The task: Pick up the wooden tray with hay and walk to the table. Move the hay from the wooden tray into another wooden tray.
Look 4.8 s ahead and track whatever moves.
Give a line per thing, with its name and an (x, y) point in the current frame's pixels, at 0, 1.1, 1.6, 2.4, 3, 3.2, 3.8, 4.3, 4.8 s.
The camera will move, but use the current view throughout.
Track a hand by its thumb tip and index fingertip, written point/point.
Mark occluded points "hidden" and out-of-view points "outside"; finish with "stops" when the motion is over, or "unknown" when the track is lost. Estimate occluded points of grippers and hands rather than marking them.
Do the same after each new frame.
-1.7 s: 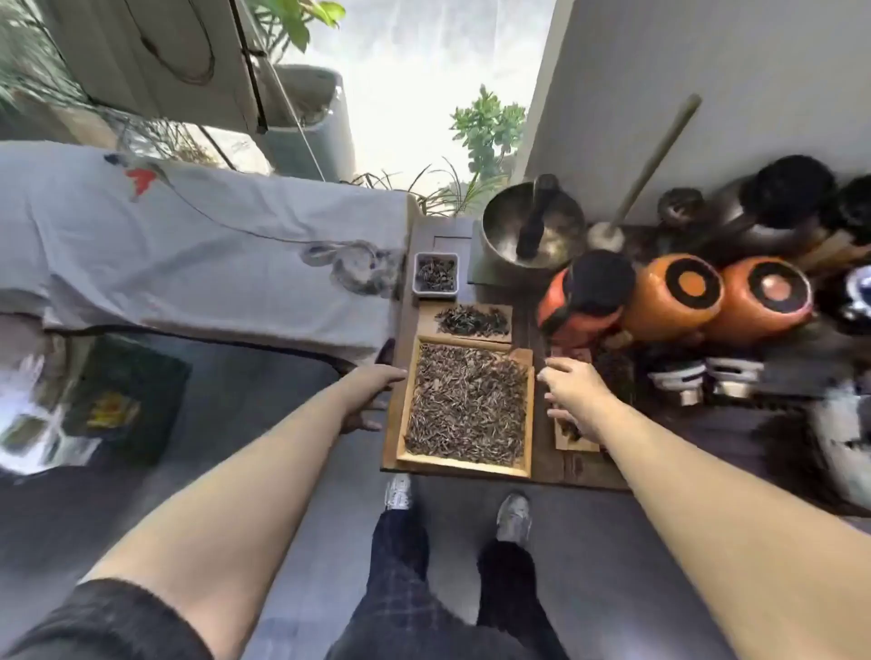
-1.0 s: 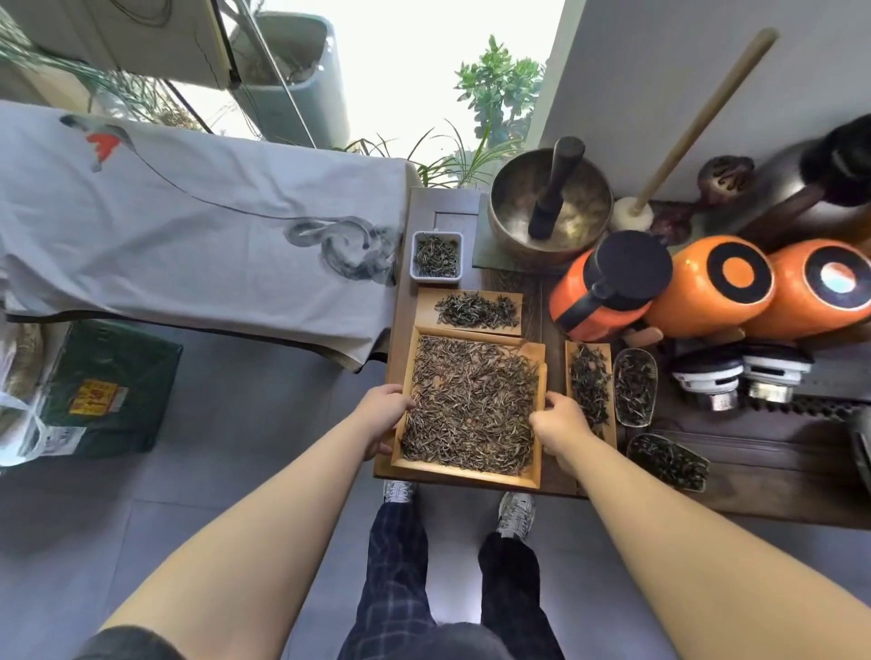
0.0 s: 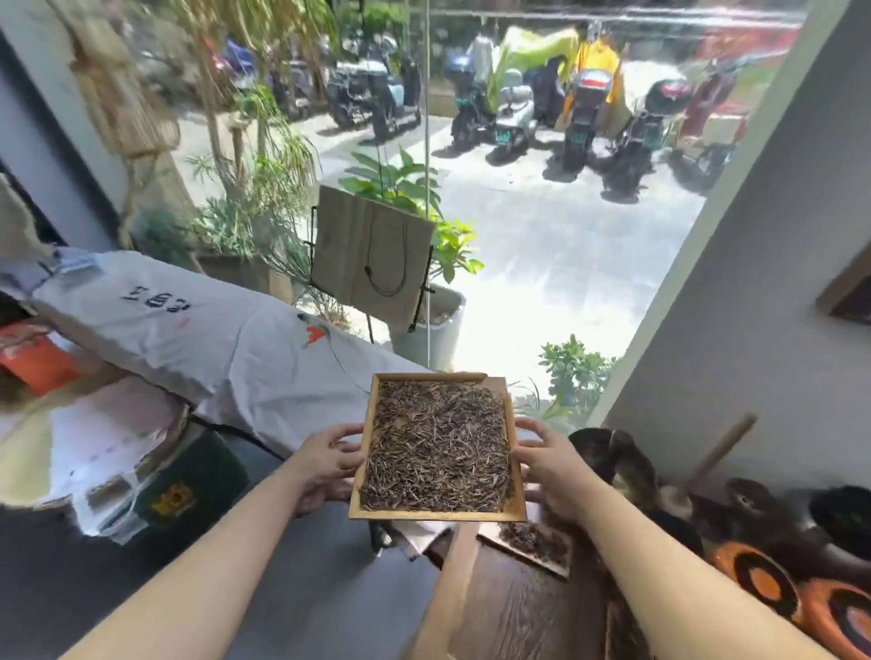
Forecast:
square wooden tray: (438, 446) outside outside hidden hidden hidden hidden hidden hidden
heap of hay-like dried tea leaves: (437, 445) outside outside hidden hidden hidden hidden hidden hidden
right hand: (509, 461)/(504, 428) outside outside unknown

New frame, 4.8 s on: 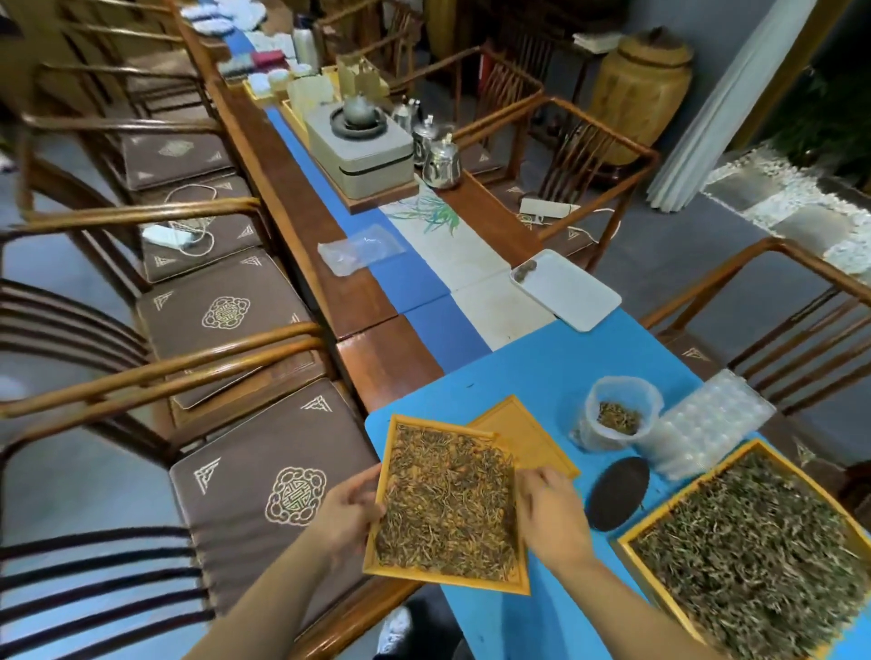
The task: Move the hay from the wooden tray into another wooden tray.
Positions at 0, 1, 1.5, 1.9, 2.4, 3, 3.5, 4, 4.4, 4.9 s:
square wooden tray: (449, 502) (454, 519) (455, 519) (453, 517) (450, 514) (455, 515) stops
heap of hay-like dried tea leaves: (448, 502) (445, 524) (448, 523) (450, 522) (447, 520) (459, 519) (460, 509) (461, 508) (472, 510) (472, 509)
left hand: (388, 522)/(403, 475) (400, 536)/(400, 490) (396, 539)/(403, 493) (395, 539)/(401, 491) (397, 535)/(401, 485) (395, 533)/(401, 483) (395, 525)/(397, 480) (395, 523)/(400, 480) (400, 526)/(414, 484) (398, 526)/(406, 480)
right hand: (523, 495)/(517, 482) (464, 503)/(438, 456) (468, 496)/(447, 445) (478, 497)/(461, 447) (457, 490)/(438, 444) (498, 502)/(473, 451) (488, 512)/(466, 460) (507, 513)/(485, 466) (516, 496)/(493, 452) (502, 505)/(479, 453)

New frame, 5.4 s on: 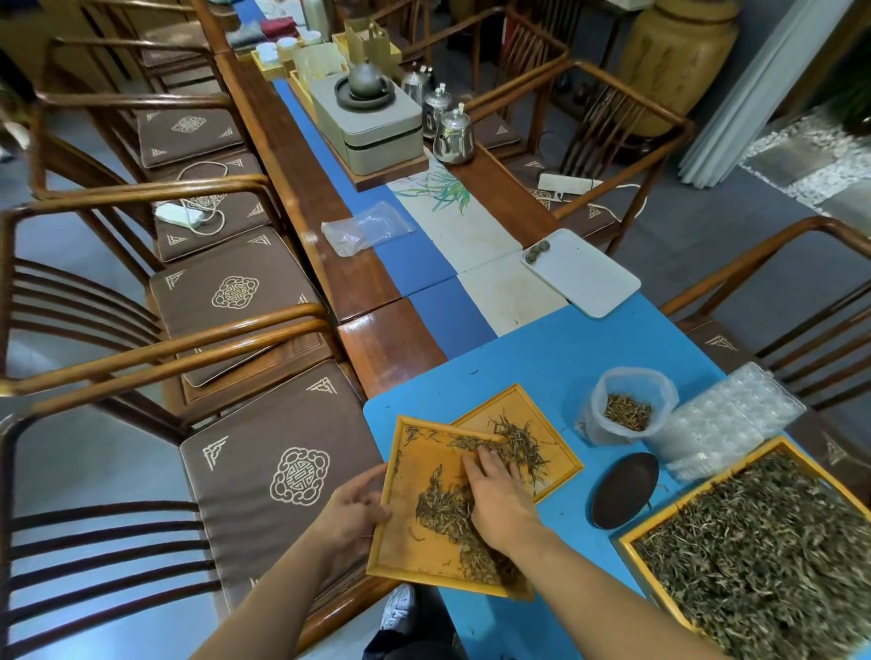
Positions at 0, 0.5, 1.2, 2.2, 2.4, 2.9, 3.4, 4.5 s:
heap of hay-like dried tea leaves: (463, 505) (461, 503) (470, 504) (480, 509) (478, 507) (480, 503) (494, 494) (504, 468)
right hand: (488, 498)/(472, 442) (483, 493)/(456, 443) (506, 494)/(488, 439) (498, 500)/(478, 440) (507, 507)/(482, 443) (505, 510)/(485, 448) (513, 503)/(492, 442) (498, 527)/(477, 474)

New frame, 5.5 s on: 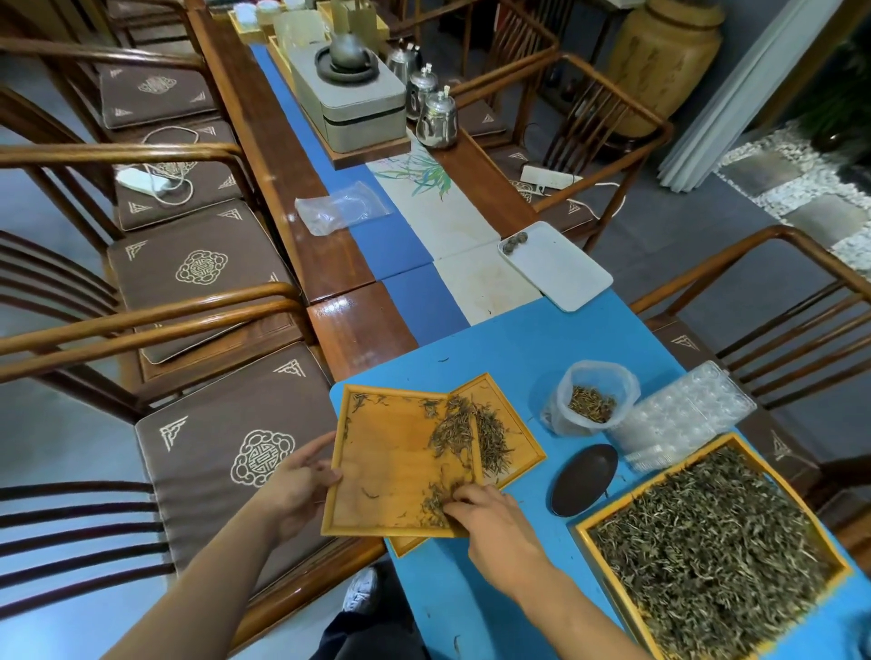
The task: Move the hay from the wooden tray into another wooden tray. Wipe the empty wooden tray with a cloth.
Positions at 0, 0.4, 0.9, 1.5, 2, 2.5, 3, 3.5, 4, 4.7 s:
square wooden tray: (404, 461) (409, 460) (401, 490) (395, 498) (398, 483) (409, 498) (407, 497) (465, 486) (534, 574) (524, 586)
left hand: (338, 481)/(345, 438) (344, 480)/(346, 437) (339, 498)/(345, 455) (331, 502)/(340, 457) (330, 495)/(335, 451) (341, 504)/(347, 458) (336, 504)/(348, 458) (394, 474)/(408, 435) (471, 524)/(495, 489) (460, 541)/(487, 502)
right hand: (484, 529)/(442, 498) (468, 508)/(443, 463) (468, 507)/(445, 460) (460, 481)/(437, 434) (479, 564)/(447, 524) (487, 496)/(468, 448) (502, 483)/(490, 442) (601, 582)/(599, 541) outside outside

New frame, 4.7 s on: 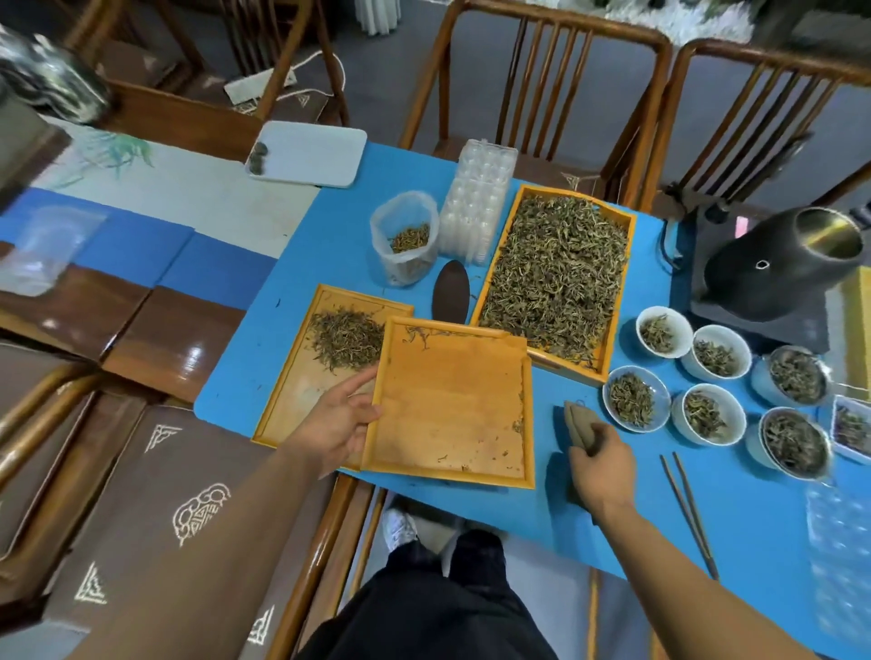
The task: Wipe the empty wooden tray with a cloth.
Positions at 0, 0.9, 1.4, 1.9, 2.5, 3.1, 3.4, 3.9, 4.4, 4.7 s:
square wooden tray: (450, 400) (306, 387) (305, 386) (291, 385) (292, 395) (304, 414) (300, 420) (322, 412) (313, 414) (307, 415)
folded gray-brown cloth: (581, 435) (250, 467) (335, 408) (343, 405) (362, 391) (326, 379) (343, 357) (228, 393) (270, 367) (311, 351)
left hand: (382, 414)/(384, 371) (249, 438)/(234, 402) (252, 435)/(236, 401) (238, 440)/(220, 408) (234, 444)/(218, 412) (236, 462)/(226, 428) (235, 466)/(225, 429) (254, 454)/(243, 422) (252, 455)/(238, 419) (249, 462)/(233, 426)
right hand: (576, 451)/(592, 429) (283, 469)/(244, 459) (361, 412)/(337, 410) (374, 404)/(342, 411) (388, 378)/(365, 401) (352, 371)/(329, 385) (374, 353)/(347, 365) (261, 397)/(226, 389) (304, 370)/(275, 357) (339, 350)/(316, 341)

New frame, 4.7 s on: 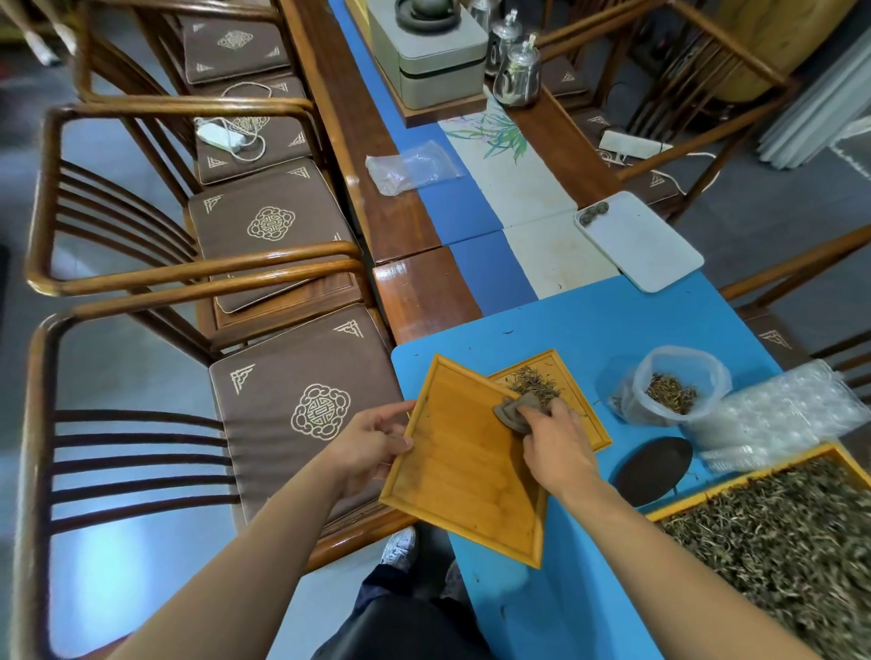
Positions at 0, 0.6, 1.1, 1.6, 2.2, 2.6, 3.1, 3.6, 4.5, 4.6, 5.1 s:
square wooden tray: (471, 456) (469, 460) (468, 453) (482, 454) (488, 451) (480, 431) (479, 433) (470, 428) (461, 455) (461, 452) (451, 458)
folded gray-brown cloth: (517, 412) (480, 398) (533, 398) (440, 411) (476, 391) (470, 460) (466, 491) (495, 476) (542, 418) (540, 406) (541, 429)
left hand: (409, 447)/(419, 406) (407, 451)/(419, 410) (401, 450)/(412, 409) (411, 445)/(425, 408) (426, 437)/(440, 401) (415, 430)/(425, 393) (416, 431)/(425, 395) (408, 429)/(414, 391) (393, 436)/(407, 401) (390, 436)/(404, 401) (382, 437)/(400, 402)
right hand: (534, 430)/(521, 401) (495, 422)/(482, 389) (543, 419)/(532, 393) (450, 433)/(434, 401) (489, 409)/(472, 377) (493, 480)/(456, 453) (488, 510)/(452, 479) (519, 494)/(483, 469) (559, 429)/(531, 415) (561, 418)/(531, 402) (555, 444)/(525, 430)

